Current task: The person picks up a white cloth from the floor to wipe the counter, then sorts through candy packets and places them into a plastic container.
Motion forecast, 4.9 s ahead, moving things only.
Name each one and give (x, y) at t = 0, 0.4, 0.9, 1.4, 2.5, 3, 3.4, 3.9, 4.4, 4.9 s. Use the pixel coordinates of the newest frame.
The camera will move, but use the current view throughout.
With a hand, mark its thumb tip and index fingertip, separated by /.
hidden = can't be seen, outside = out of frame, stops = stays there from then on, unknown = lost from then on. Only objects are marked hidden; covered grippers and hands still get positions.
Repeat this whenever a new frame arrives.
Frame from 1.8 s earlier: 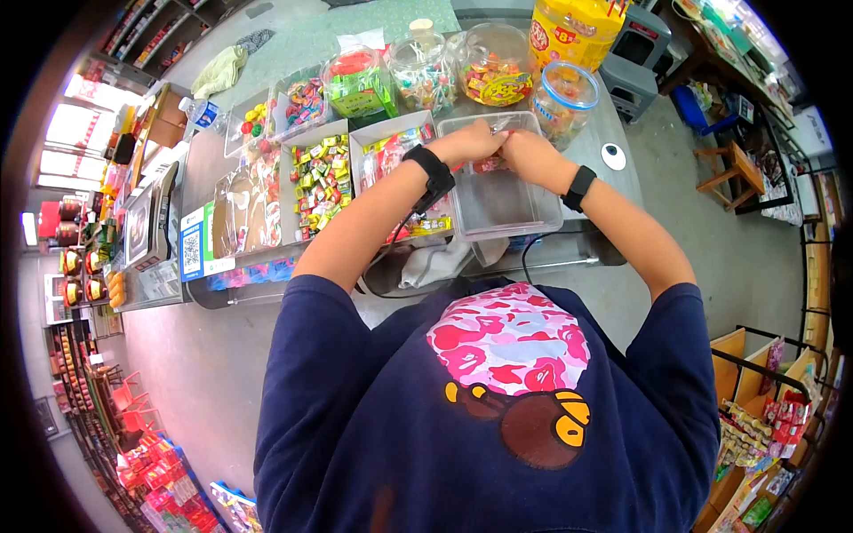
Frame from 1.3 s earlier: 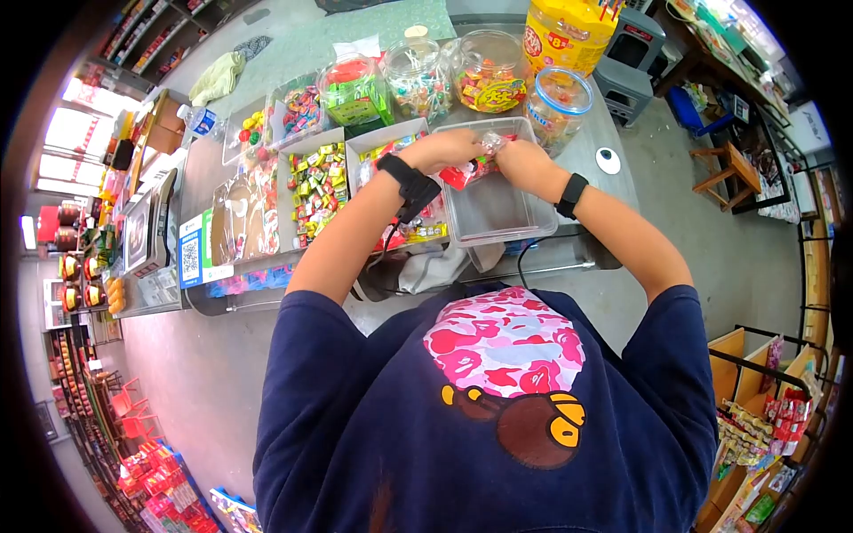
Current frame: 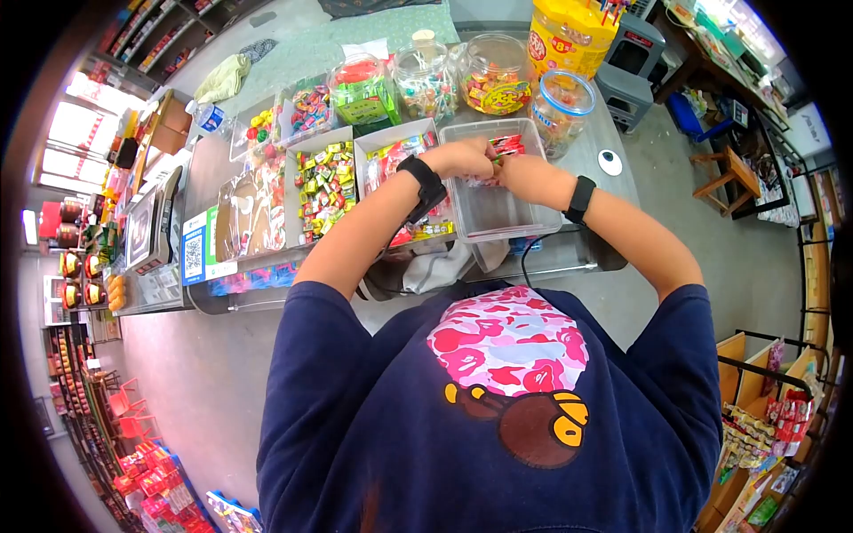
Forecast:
red and clear candy packet: hidden hidden hidden (395, 173) (400, 162) (481, 162) (488, 166) (493, 172) (501, 178) (504, 186)
left hand: (487, 171)/(490, 159) (479, 151)/(486, 130) (395, 181)/(382, 167) (399, 178)/(386, 186) (402, 161)/(394, 170) (477, 152)/(482, 155) (496, 173)/(503, 159) (491, 182)/(500, 161) (489, 179)/(489, 146) (483, 176)/(469, 147)
right hand: (505, 179)/(504, 174) (499, 168)/(502, 166) (499, 172)/(501, 173) (504, 174)/(509, 173) (499, 178)/(507, 177) (488, 165)/(481, 162) (490, 150)/(478, 154) (483, 154)/(471, 159) (488, 155)/(477, 160) (490, 179)/(486, 172)

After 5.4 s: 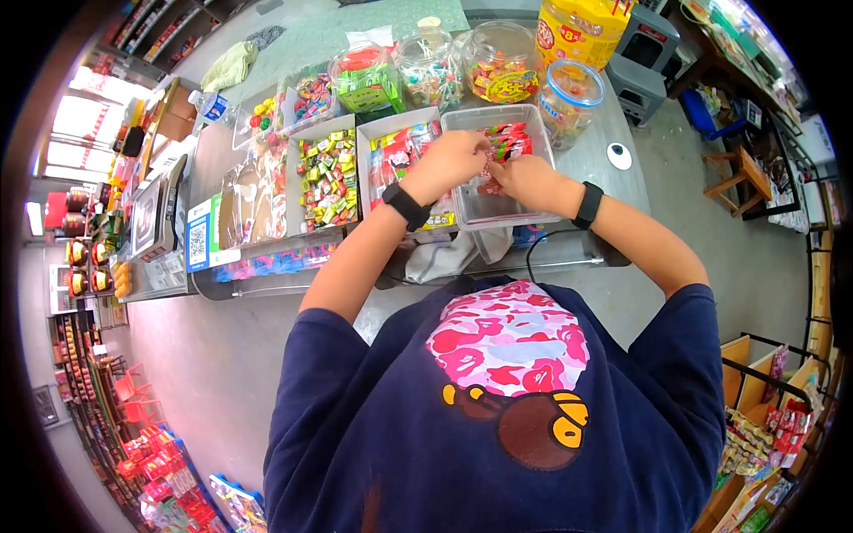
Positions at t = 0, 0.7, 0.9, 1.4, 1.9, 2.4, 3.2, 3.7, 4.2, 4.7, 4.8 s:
red and clear candy packet: (494, 180) (506, 182) (501, 172) (499, 170) (483, 166) (483, 166) hidden hidden hidden hidden hidden
left hand: (480, 151)/(488, 145) (488, 185)/(479, 176) (487, 175)/(482, 163) (485, 160)/(485, 150) (400, 158)/(387, 152) (393, 203)/(378, 196) (482, 136)/(495, 135) (485, 133)/(495, 130) (494, 139)/(503, 143) (502, 160)/(509, 155) (504, 164)/(510, 157)
right hand: (504, 182)/(493, 165) (509, 187)/(511, 173) (508, 167)/(509, 161) (501, 167)/(501, 164) (493, 167)/(499, 166) (491, 165)/(498, 165) (492, 159)/(501, 145) (519, 173)/(509, 164) (503, 147)/(508, 148) (494, 148)/(502, 141) (495, 144)/(502, 143)

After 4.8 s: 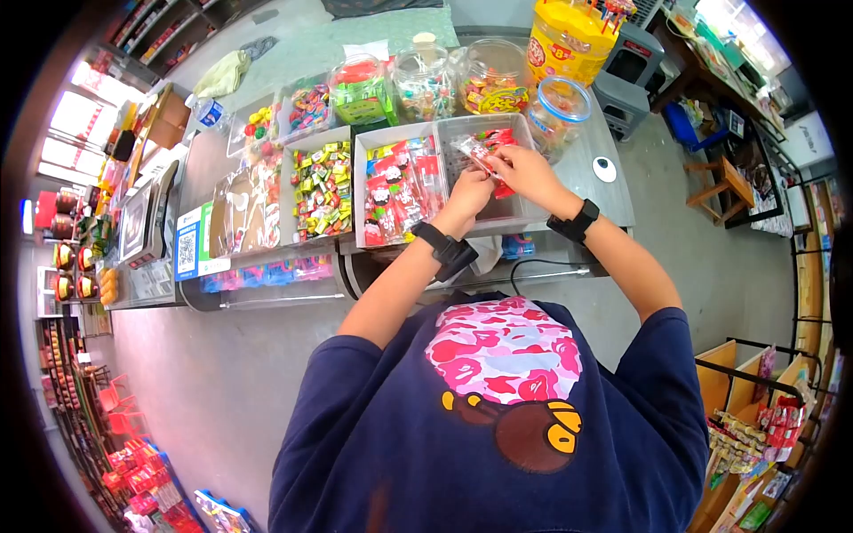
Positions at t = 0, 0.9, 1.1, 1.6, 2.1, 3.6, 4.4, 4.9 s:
red and clear candy packet: (484, 164) (488, 166) (484, 171) (482, 182) (478, 180) (475, 183) (475, 183) hidden
red and clear candy packet: hidden hidden hidden hidden hidden hidden (408, 197) (444, 158)
left hand: (495, 177)/(501, 171) (499, 184)/(491, 166) (508, 186)/(515, 179) (473, 165)/(472, 169) (473, 180)/(475, 179) (387, 182)/(402, 171) (401, 194)/(411, 182) (478, 164)/(481, 160)
right hand: (488, 157)/(494, 157) (488, 160)/(493, 159) (485, 173)/(491, 166) (496, 179)/(494, 174) (494, 180)/(492, 170) (491, 181)/(494, 170) (496, 178)/(492, 169) (494, 188)/(492, 178)

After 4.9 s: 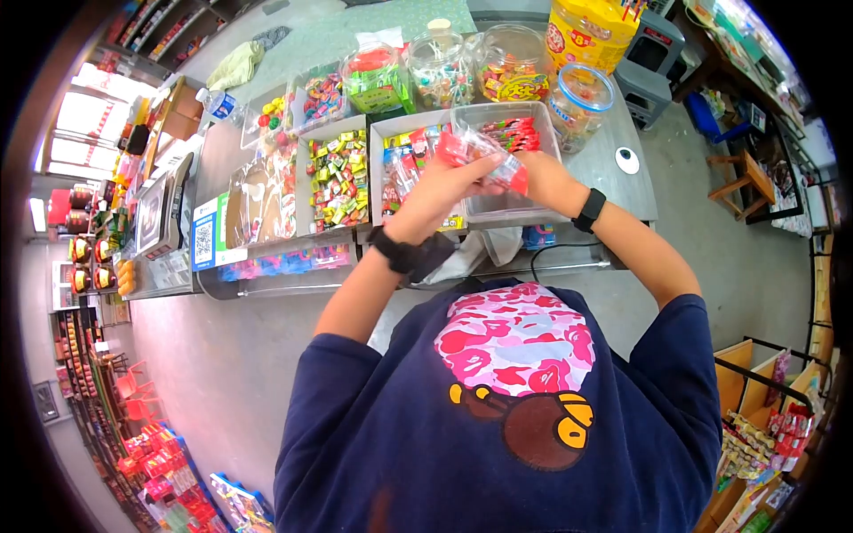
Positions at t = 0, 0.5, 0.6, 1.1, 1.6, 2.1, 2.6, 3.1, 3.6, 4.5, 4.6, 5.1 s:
red and clear candy packet: (498, 165) (512, 189) (512, 189) (512, 189) (503, 193) (493, 198) (496, 187) hidden hidden hidden hidden hidden
red and clear candy packet: (461, 149) (477, 149) (476, 152) (483, 160) (412, 192) (408, 209) (444, 212) (479, 200) (520, 194) (511, 190) (508, 194) (521, 189)
left hand: (496, 156)/(499, 151) (470, 138)/(487, 140) (480, 142)/(490, 142) (494, 161)/(498, 154) (424, 173)/(430, 162) (427, 208)/(413, 184) (479, 251)/(462, 190) (479, 206)/(482, 178) (508, 167)/(522, 160) (493, 172)/(508, 166) (494, 173)/(510, 166) (490, 162)/(511, 159)
right hand: (514, 178)/(512, 168) (513, 169)/(498, 151) (511, 161)/(503, 146) (508, 179)/(508, 155) (518, 182)/(510, 176) (514, 196)/(510, 181) (513, 187)/(511, 170) (510, 180)/(516, 175) (505, 158)/(513, 178) (522, 187)/(523, 182) (518, 190)/(520, 188) (529, 184)/(528, 172)

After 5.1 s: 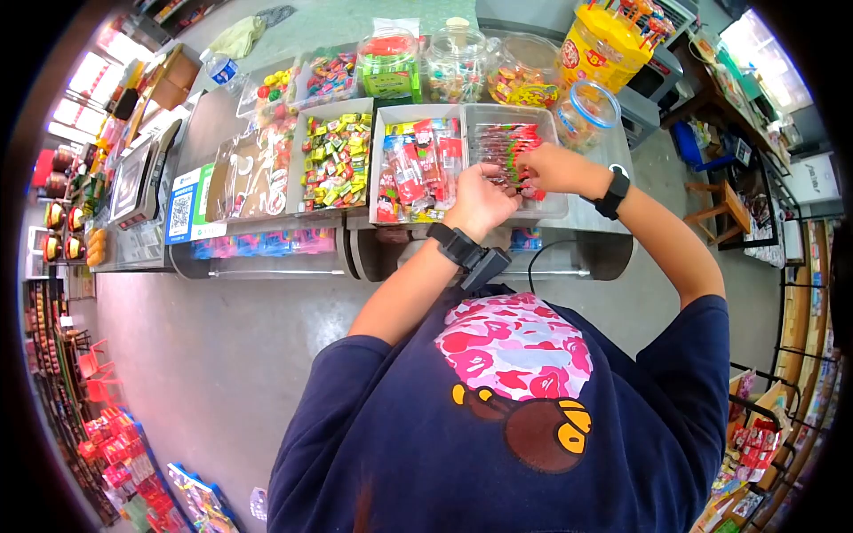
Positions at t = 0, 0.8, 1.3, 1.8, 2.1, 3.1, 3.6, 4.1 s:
red and clear candy packet: hidden (417, 166) (417, 166) (417, 166) (420, 169) (431, 161) (496, 128) (504, 178)
left hand: (495, 160)/(515, 160) (490, 153)/(494, 157) (497, 158)/(504, 153) (496, 158)/(498, 158) (497, 163)/(500, 156) (496, 159)/(500, 156) (481, 150)/(511, 162) (486, 156)/(512, 159)
right hand: (529, 185)/(529, 174) (436, 146)/(424, 148) (421, 128)/(417, 128) (419, 151)/(405, 141) (424, 165)/(408, 159) (445, 161)/(436, 156) (506, 133)/(499, 116) (524, 183)/(524, 173)

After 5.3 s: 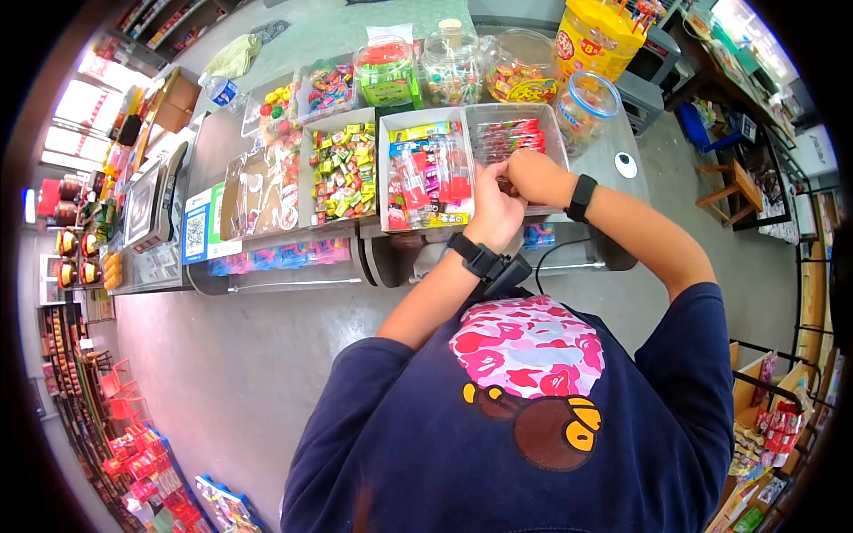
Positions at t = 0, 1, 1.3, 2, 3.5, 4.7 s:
red and clear candy packet: (453, 173) (453, 173) (447, 176) (453, 150) (532, 188) (519, 192)
left hand: (500, 160)/(511, 153) (492, 160)/(509, 156) (495, 163)/(505, 156) (485, 158)/(501, 148) (492, 163)/(474, 143) (497, 170)/(520, 168)
right hand: (514, 185)/(515, 179) (478, 136)/(473, 130) (442, 158)/(436, 160) (464, 138)/(438, 141) (533, 192)/(522, 180) (525, 187)/(526, 182)

